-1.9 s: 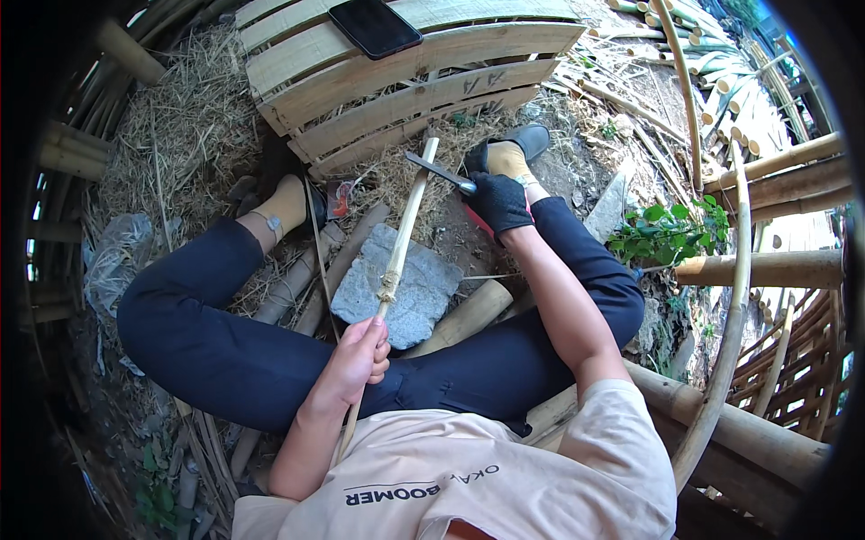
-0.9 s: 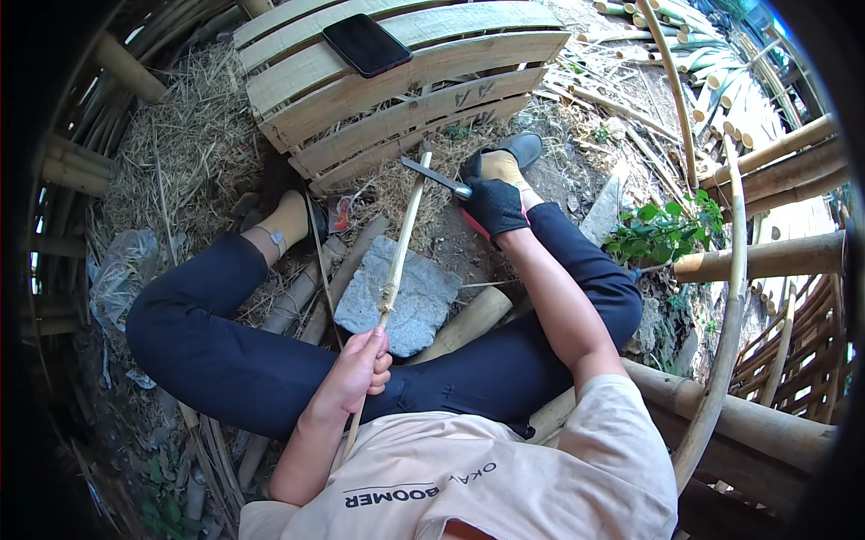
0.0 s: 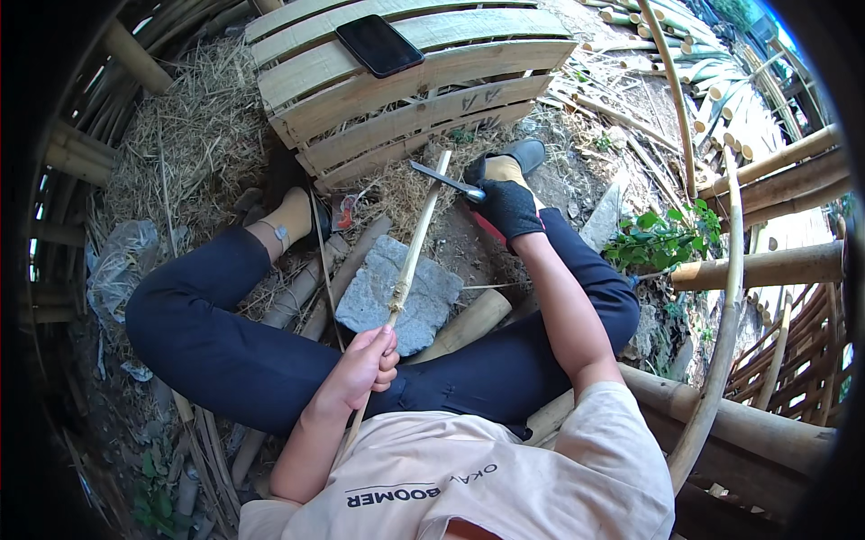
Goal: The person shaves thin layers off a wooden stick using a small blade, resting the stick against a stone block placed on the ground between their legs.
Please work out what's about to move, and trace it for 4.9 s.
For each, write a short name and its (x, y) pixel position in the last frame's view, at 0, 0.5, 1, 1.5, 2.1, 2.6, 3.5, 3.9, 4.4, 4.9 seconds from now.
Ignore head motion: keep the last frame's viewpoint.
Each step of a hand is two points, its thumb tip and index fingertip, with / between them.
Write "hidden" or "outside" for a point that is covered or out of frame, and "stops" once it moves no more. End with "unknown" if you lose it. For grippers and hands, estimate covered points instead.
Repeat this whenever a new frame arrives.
long pale bamboo stick: (399, 296) (398, 300) (398, 299) (389, 298) (386, 301) (389, 300) hidden hidden (390, 309) (385, 307)
small flat metal knife: (451, 182) (444, 191) (451, 183) (431, 189) (439, 178) (445, 174) (442, 178) (443, 176) (441, 184) (421, 222)
right hand: (472, 200)/(475, 199) (464, 205)/(469, 204) (468, 203)/(472, 202) (459, 204)/(462, 202) (463, 198)/(466, 196) (471, 187)/(471, 186) (472, 191)/(472, 192) (473, 195)/(474, 195) (469, 198)/(474, 197) (451, 230)/(458, 224)

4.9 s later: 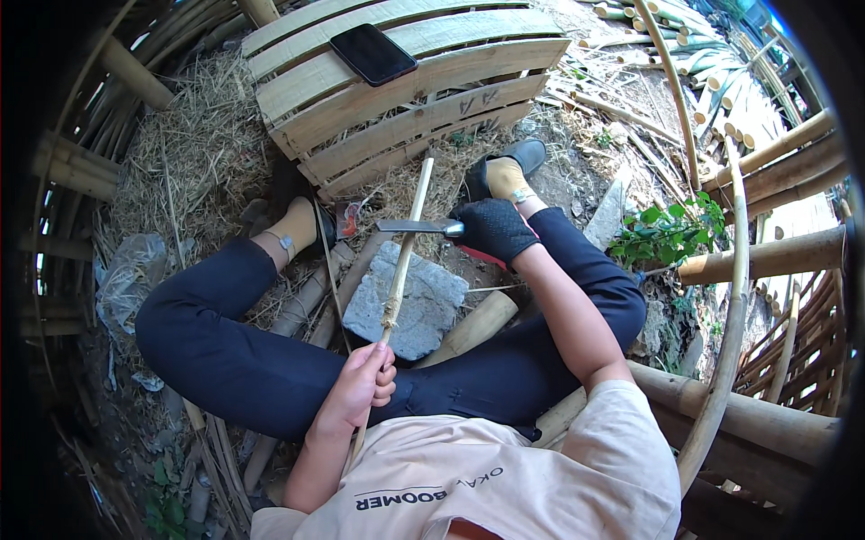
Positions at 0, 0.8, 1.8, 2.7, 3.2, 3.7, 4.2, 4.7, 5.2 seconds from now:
long pale bamboo stick: (391, 312) (378, 285) (388, 296) (381, 294) (383, 293) (381, 289) (383, 290) (380, 291) (387, 294)
small flat metal knife: (424, 227) (411, 235) (428, 214) (407, 239) (410, 229) (412, 229) (420, 220) (410, 232) (426, 207)
left hand: (384, 341)/(385, 366) (378, 305)/(382, 329) (385, 317)/(389, 337) (381, 311)/(384, 333) (380, 312)/(383, 334) stops
right hand: (455, 234)/(461, 228) (434, 250)/(441, 244) (453, 230)/(456, 228) (434, 250)/(440, 247) (438, 239)/(443, 238) (434, 243)/(439, 241) (444, 228)/(448, 228) (438, 237)/(441, 235) (450, 227)/(453, 225)

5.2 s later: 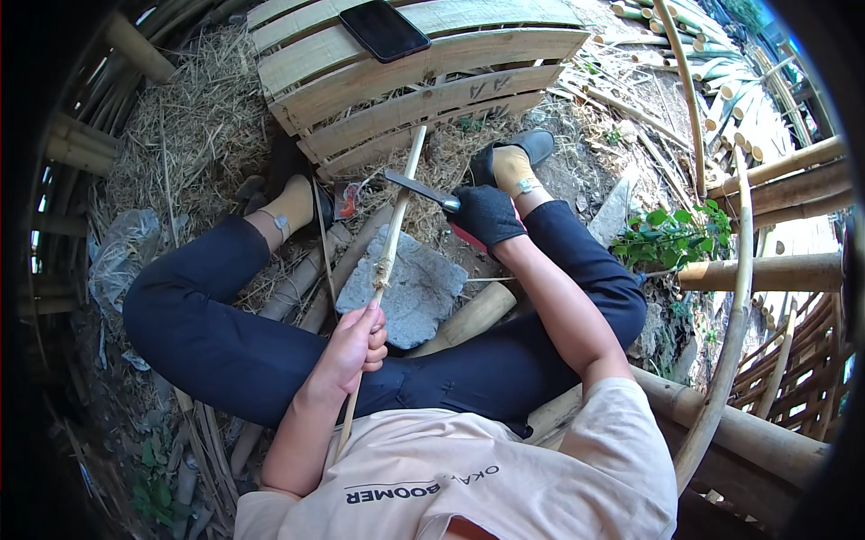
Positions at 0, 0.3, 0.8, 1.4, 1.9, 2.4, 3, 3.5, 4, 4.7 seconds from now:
small flat metal knife: (426, 190) (423, 188) (416, 192) (409, 206) (414, 205) (427, 193) (419, 198) (448, 175) (414, 197) (421, 206)
right hand: (449, 212)/(453, 210) (446, 211)/(449, 208) (447, 207)/(451, 207) (438, 212)/(442, 211) (438, 216)/(444, 215) (452, 199)/(455, 198) (443, 212)/(447, 210) (464, 198)/(469, 198) (447, 209)/(451, 209) (443, 217)/(447, 216)

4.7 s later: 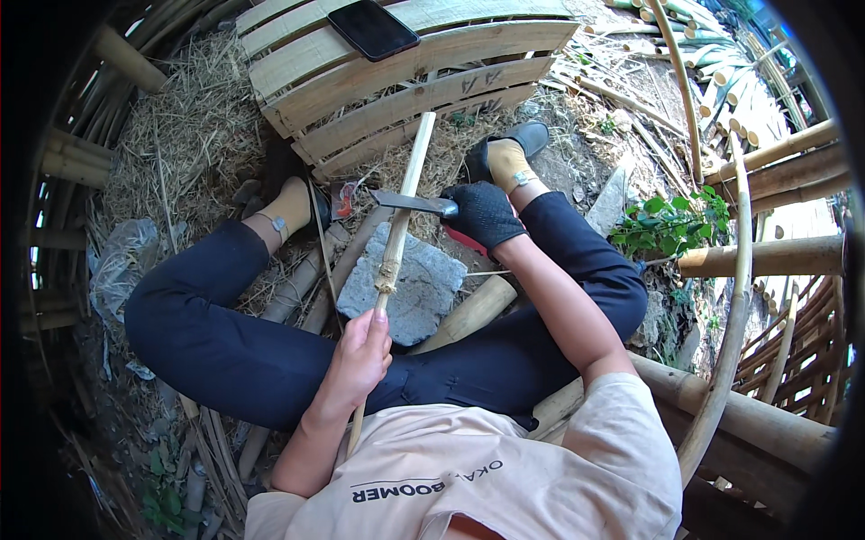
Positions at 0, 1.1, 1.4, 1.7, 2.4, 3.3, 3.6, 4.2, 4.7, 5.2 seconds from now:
long pale bamboo stick: (387, 278) (374, 283) (389, 288) (373, 280) (363, 283) (369, 294) (378, 304) (372, 304) (362, 291) (364, 283)
small flat metal knife: (419, 204) (407, 214) (438, 178) (394, 232) (401, 212) (400, 215) (444, 159) (412, 193) (408, 214) (410, 211)
left hand: (382, 309)/(386, 335) (374, 313)/(375, 340) (384, 317)/(385, 343) (371, 310)/(373, 333) (360, 316)/(359, 334) (367, 326)/(362, 346) (370, 340)/(369, 364) (370, 341)/(366, 358) (362, 327)/(366, 335) (362, 313)/(371, 329)
right hand: (442, 214)/(446, 213) (440, 214)/(444, 214) (456, 205)/(461, 205) (427, 248)/(435, 242) (440, 215)/(444, 214) (440, 219)/(442, 217) (465, 189)/(470, 188) (447, 211)/(451, 208) (441, 226)/(449, 223) (442, 224)/(444, 218)

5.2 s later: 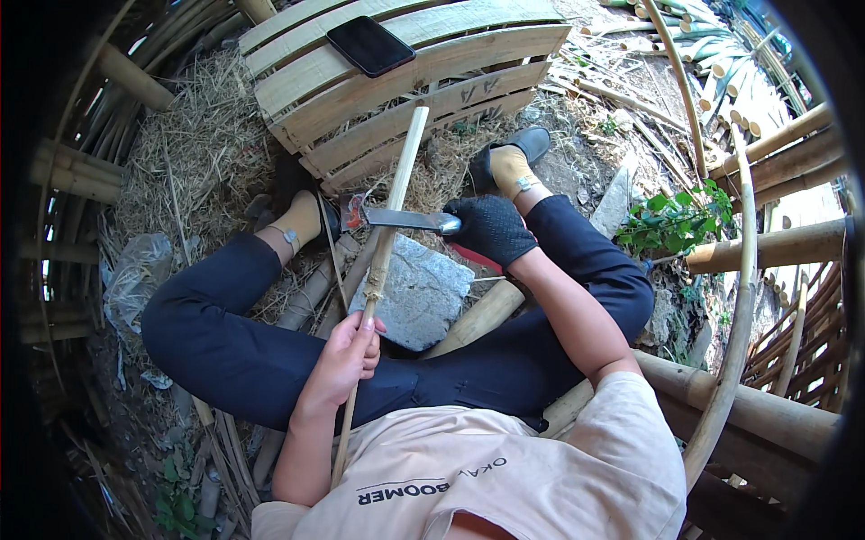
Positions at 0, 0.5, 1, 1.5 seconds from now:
long pale bamboo stick: (373, 290) (376, 280) (380, 280) (389, 281)
small flat metal knife: (416, 220) (422, 216) (429, 212) (438, 203)
left hand: (373, 319)/(381, 334) (376, 310)/(386, 324) (381, 301)/(384, 320) (383, 299)/(388, 325)
right hand: (448, 232)/(450, 225) (451, 227)/(453, 220) (455, 222)/(455, 208) (457, 218)/(459, 208)

